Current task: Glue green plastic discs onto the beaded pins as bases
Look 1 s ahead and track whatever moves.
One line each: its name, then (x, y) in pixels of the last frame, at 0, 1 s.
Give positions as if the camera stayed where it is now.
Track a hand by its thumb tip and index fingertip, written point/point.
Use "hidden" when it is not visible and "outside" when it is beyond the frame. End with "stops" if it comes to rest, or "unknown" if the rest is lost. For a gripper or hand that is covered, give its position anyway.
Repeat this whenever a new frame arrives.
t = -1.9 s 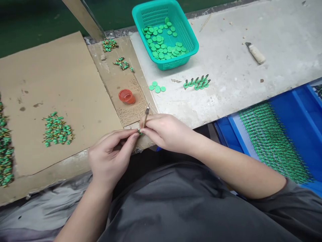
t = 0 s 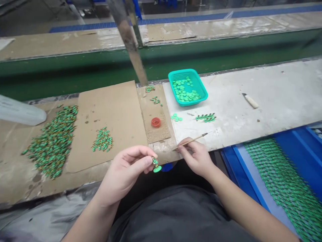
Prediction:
wooden-handled glue brush: (190, 141) (243, 159)
left hand: (154, 160)/(152, 162) (185, 114)/(182, 113)
right hand: (177, 147)/(175, 150) (230, 159)/(224, 162)

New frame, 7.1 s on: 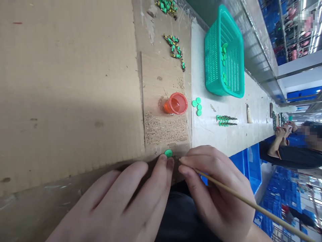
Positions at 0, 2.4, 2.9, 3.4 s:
wooden-handled glue brush: (244, 200) (250, 200) (253, 193) hidden
right hand: (186, 169)/(183, 168) (181, 173)/(183, 173) (184, 170)/(182, 165) unknown

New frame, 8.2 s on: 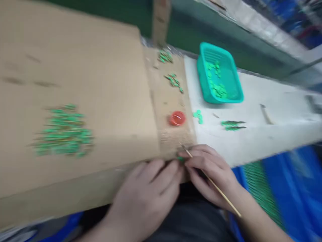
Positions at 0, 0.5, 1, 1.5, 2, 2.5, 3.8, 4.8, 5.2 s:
wooden-handled glue brush: (212, 182) (212, 193) (260, 200) (258, 201) (212, 171) (231, 156) (217, 136) (184, 134) (207, 131)
green and gold beaded pin: hidden hidden hidden (220, 214) (179, 163) (181, 158) stops
left hand: (173, 181)/(181, 171) outside unknown
right hand: (195, 171)/(189, 174) (189, 175)/(190, 179) (230, 181)/(234, 184) (246, 239)/(227, 198) (205, 162)/(197, 159) (224, 153)/(225, 133) (218, 150)/(212, 151) (190, 155)/(186, 161) (201, 153)/(193, 156)

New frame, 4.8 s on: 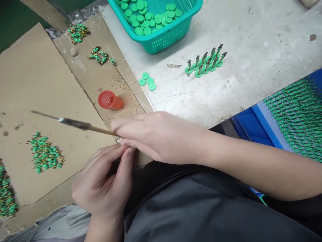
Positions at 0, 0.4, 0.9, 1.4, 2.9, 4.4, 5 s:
wooden-handled glue brush: (80, 126) (132, 103) (125, 130) (165, 100) (276, 127) (247, 128) hidden
left hand: (132, 151)/(130, 144) (133, 152)/(133, 145) (132, 152)/(132, 147) (128, 152)/(128, 147) (152, 61)/(153, 61) (140, 123)/(150, 121) (129, 155)/(127, 155)
right hand: (128, 140)/(119, 150) (127, 135)/(128, 141) (129, 147)/(126, 157) (139, 131)/(143, 136) (258, 131)/(246, 138) (241, 149)/(227, 115) unknown

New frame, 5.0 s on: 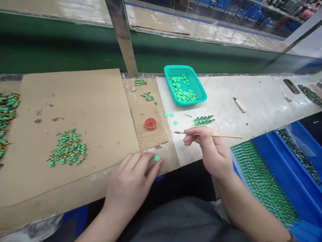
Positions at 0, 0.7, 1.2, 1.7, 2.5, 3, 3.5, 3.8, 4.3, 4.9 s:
wooden-handled glue brush: (208, 135) (162, 112) (162, 112) (164, 112) (168, 162) (170, 161) (177, 156) (183, 149) (168, 114) (162, 111)
right hand: (201, 132)/(187, 133) (144, 116)/(150, 127) (145, 116)/(150, 126) (146, 117)/(151, 126) (158, 155)/(156, 159) (158, 154)/(155, 159) (159, 156)/(155, 156) (167, 156)/(160, 154) (151, 122)/(152, 127) (145, 117)/(149, 125)

